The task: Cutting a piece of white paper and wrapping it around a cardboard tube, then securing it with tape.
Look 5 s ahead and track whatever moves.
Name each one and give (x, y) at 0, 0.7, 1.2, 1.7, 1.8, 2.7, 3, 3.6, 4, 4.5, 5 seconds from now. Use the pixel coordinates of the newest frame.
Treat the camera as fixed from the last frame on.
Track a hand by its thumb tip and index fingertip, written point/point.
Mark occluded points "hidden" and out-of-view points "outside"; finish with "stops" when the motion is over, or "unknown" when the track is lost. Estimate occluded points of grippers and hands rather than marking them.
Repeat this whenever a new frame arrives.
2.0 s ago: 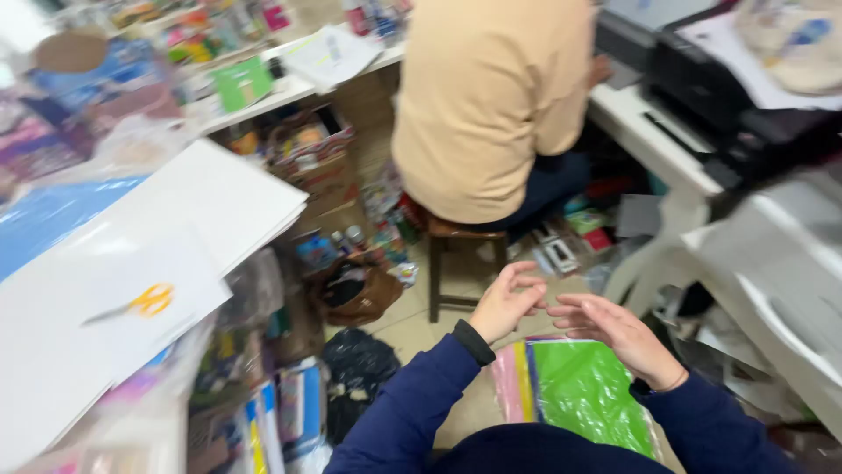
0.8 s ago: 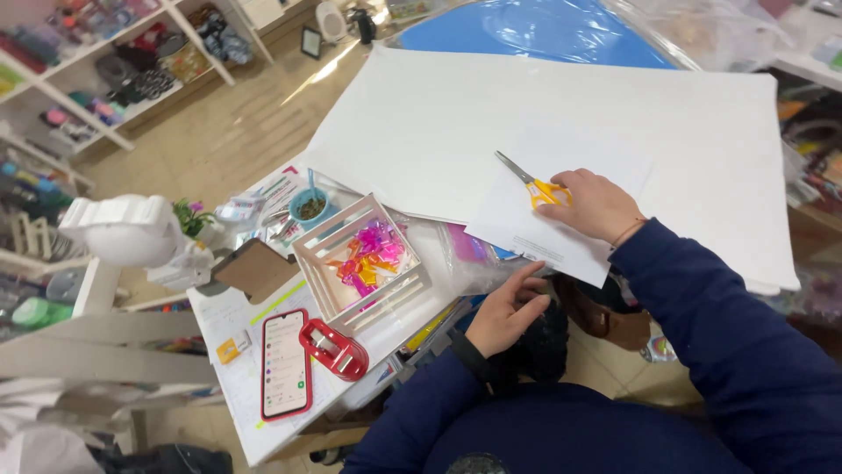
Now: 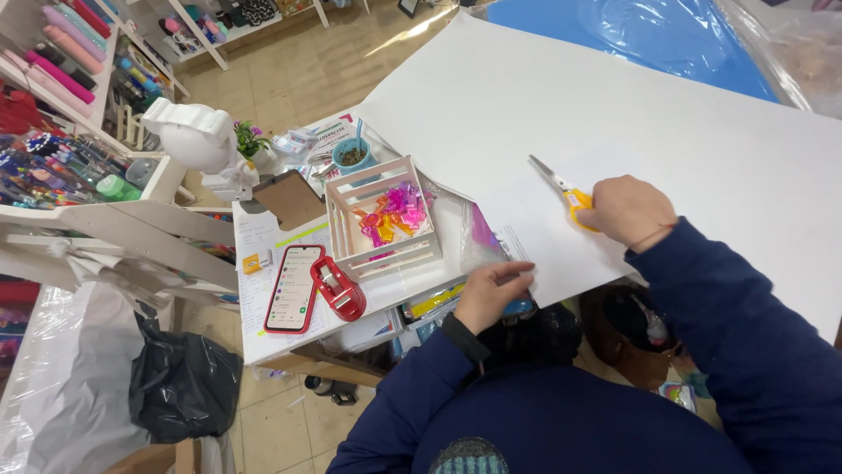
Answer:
yellow-handled scissors: (567, 192) (580, 335) (577, 328) (566, 319) (567, 319) (565, 325) (556, 311) (536, 286) (522, 261) (503, 237) (483, 208)
white paper sheet: (568, 224) (571, 231) (567, 229) (569, 233) (570, 234) (577, 252) (580, 256) (577, 239) (570, 231) (566, 211) (574, 201)
white paper strip with printed text: hidden hidden hidden hidden hidden hidden hidden hidden hidden (487, 247) (457, 234)
left hand: (530, 281)/(535, 269) (534, 300)/(531, 260) (533, 298)/(517, 254) (536, 309)/(514, 260) (534, 310)/(514, 259) (520, 298)/(507, 258) (527, 308)/(503, 256) (503, 282)/(496, 254) (495, 268)/(488, 242) (482, 256)/(475, 231) (451, 252)/(437, 220)
right hand: (583, 217)/(603, 218) (592, 366)/(602, 382) (583, 362)/(601, 376) (570, 348)/(588, 364) (571, 351)/(588, 365) (572, 352)/(583, 367) (558, 335)/(567, 353) (538, 309)/(544, 322) (526, 286)/(537, 300) (507, 261)/(526, 275) (480, 249)/(487, 238)

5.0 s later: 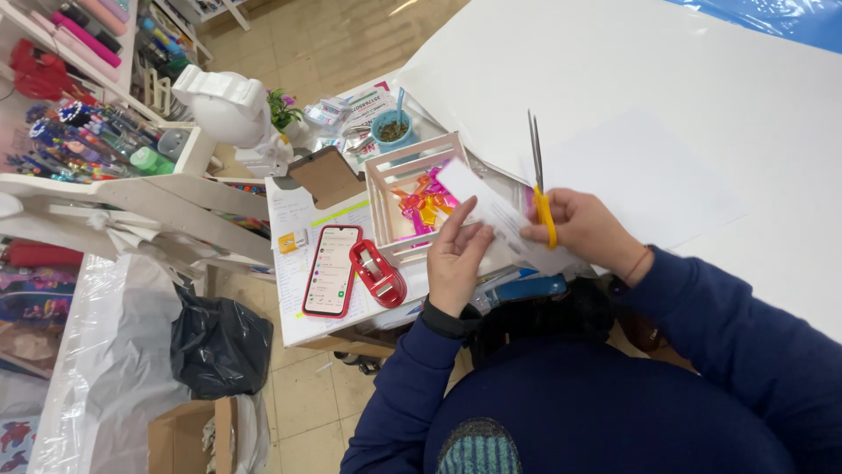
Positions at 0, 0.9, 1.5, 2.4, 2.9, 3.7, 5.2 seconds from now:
yellow-handled scissors: (541, 191) (620, 105) (664, 336) (622, 320) (621, 313) (626, 321) (617, 301)
white paper sheet: (638, 182) (638, 182) (615, 170) (615, 210) (629, 222) (631, 244) (636, 223)
white paper strip with printed text: (497, 215) (463, 172) stops
left hand: (492, 236)/(477, 199) (541, 256)/(541, 227) (545, 244)/(557, 225) (581, 284)/(572, 244) (591, 299)/(580, 255) (573, 282)/(563, 240) (572, 287)/(553, 230)
right hand: (525, 233)/(532, 220) (598, 142)/(600, 157) (668, 361)/(659, 370) (616, 343)/(624, 359) (615, 335)/(624, 355) (616, 341)/(612, 349) (605, 326)/(607, 341)

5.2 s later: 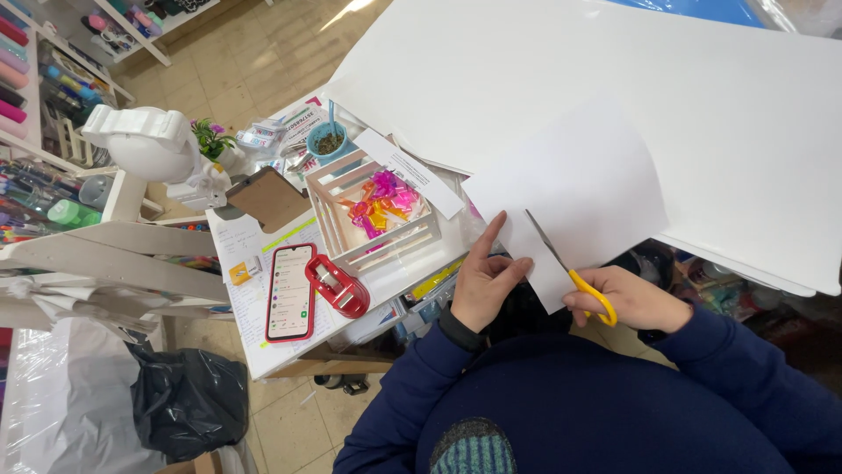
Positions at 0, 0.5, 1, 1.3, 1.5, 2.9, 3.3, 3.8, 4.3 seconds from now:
yellow-handled scissors: (572, 273) (566, 261) (547, 224) (525, 197) (518, 193) (522, 182) (545, 217) (576, 230) (622, 259)
white paper sheet: (572, 195) (568, 184) (564, 160) (542, 155) (535, 154) (544, 144) stops
plain white paper strip: hidden hidden hidden hidden (493, 198) (407, 174) (392, 171) (403, 175) (410, 174)
left hand: (528, 265)/(502, 215) (531, 260)/(501, 208) (524, 245)/(497, 193) (517, 234)/(490, 183) (511, 227)/(482, 178) (405, 174)/(390, 152) (388, 179)/(365, 156) (390, 175)/(363, 153) (549, 224)/(544, 189)
right hand: (565, 298)/(570, 312) (557, 282)/(565, 296) (539, 245)/(539, 251) (518, 217)/(521, 224) (513, 216)/(518, 224) (501, 225)/(500, 228) (525, 254)/(524, 251) (556, 269)/(555, 267) (610, 281)/(604, 292)

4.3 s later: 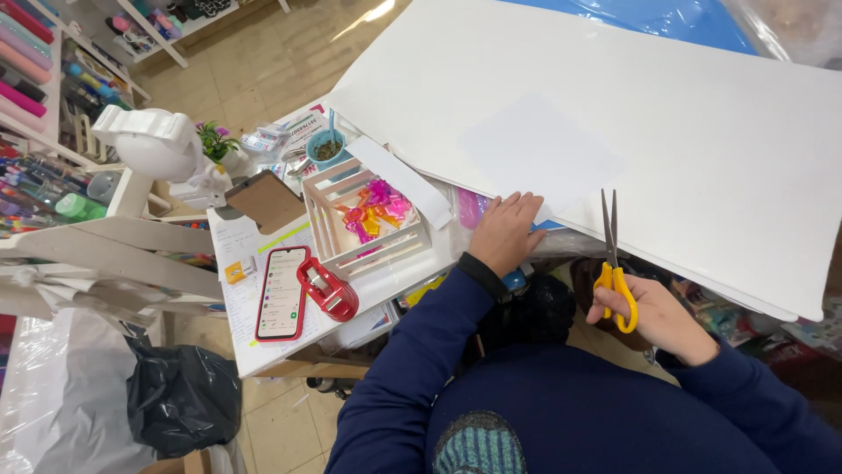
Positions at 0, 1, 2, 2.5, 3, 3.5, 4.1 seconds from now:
yellow-handled scissors: (613, 269) (610, 329) (594, 301) (596, 298) (600, 296) (596, 303) (591, 307)
white paper sheet: (539, 155) (558, 192) (569, 204) (575, 213) (589, 226) (581, 224) (582, 230)
left hand: (543, 232)/(539, 198) (529, 257)/(533, 244) (557, 277)/(536, 230) (562, 283)/(541, 234) (560, 282)/(542, 233) (548, 273)/(537, 225) (540, 269)/(530, 225)
right hand: (601, 289)/(595, 300) (616, 352)/(627, 367) (592, 322)/(600, 338) (593, 321)/(607, 342) (591, 316)/(609, 338) (586, 327)/(604, 345) (587, 330)/(595, 344)

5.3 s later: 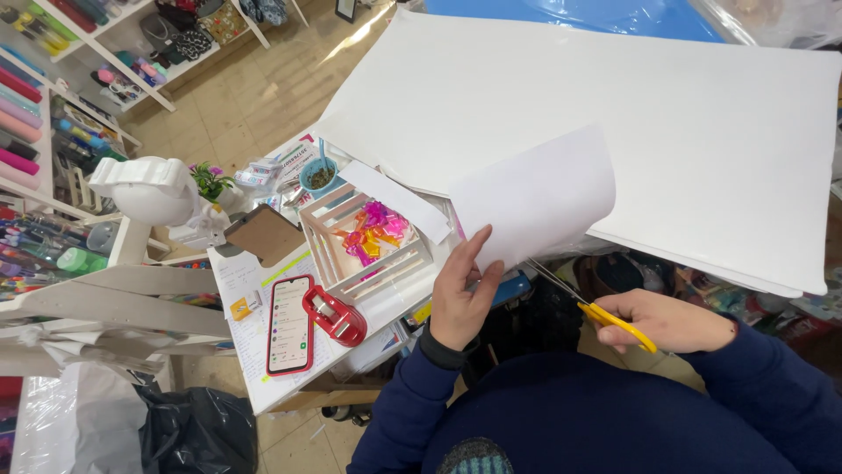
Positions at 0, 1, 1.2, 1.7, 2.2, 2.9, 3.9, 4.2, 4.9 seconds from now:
yellow-handled scissors: (588, 307) (551, 293) (548, 285) (544, 276) (535, 280) (527, 271) (543, 275) (554, 274) (593, 285)
white paper sheet: (535, 198) (526, 203) (523, 194) (529, 205) (509, 217) (517, 221) (530, 230) (542, 214) (556, 172)
plain white paper strip: hidden hidden hidden hidden hidden hidden (552, 298) (553, 302) (508, 244)
left hand: (501, 269)/(487, 227) (509, 278)/(484, 223) (510, 274)/(480, 219) (513, 277)/(480, 222) (479, 261)/(462, 232) (488, 269)/(472, 238) (481, 279)/(487, 244) (484, 273)/(492, 235) (473, 201)/(495, 167)
right hand: (598, 335)/(607, 340) (551, 323)/(541, 310) (543, 309)/(535, 302) (539, 294)/(529, 285) (539, 301)/(547, 303) (535, 291)/(548, 293) (569, 287)/(582, 286) (576, 289)/(595, 290) (591, 310)/(636, 320)

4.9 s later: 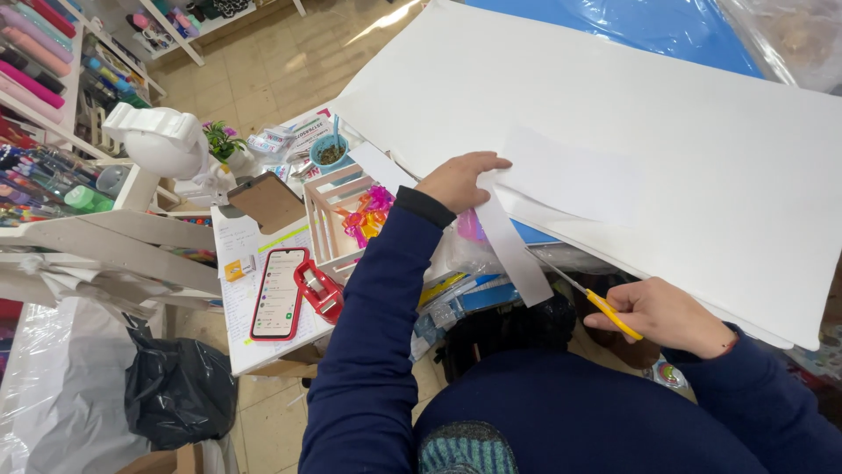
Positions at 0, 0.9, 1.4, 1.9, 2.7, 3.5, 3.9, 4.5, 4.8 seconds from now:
yellow-handled scissors: (589, 295) (483, 136) (529, 240) (490, 358) (464, 423) (485, 460) outside outside outside
white paper sheet: (568, 178) (608, 172) (608, 172) hidden hidden hidden hidden hidden hidden
plain white paper strip: (510, 244) (441, 315) hidden hidden (506, 382) (506, 382) (506, 382) (506, 382) (498, 390)
left hand: (481, 196)/(508, 165) (400, 215)/(371, 183) (468, 347)/(474, 332) (385, 430)/(379, 420) outside outside outside outside outside
right hand: (584, 319)/(627, 335) (454, 184)/(466, 177) (512, 282)/(519, 278) (513, 386)/(519, 371) (482, 434)/(485, 405) (489, 462)/(485, 453) (454, 432)/(451, 433) (474, 414)/(462, 419) (474, 411)/(464, 416)

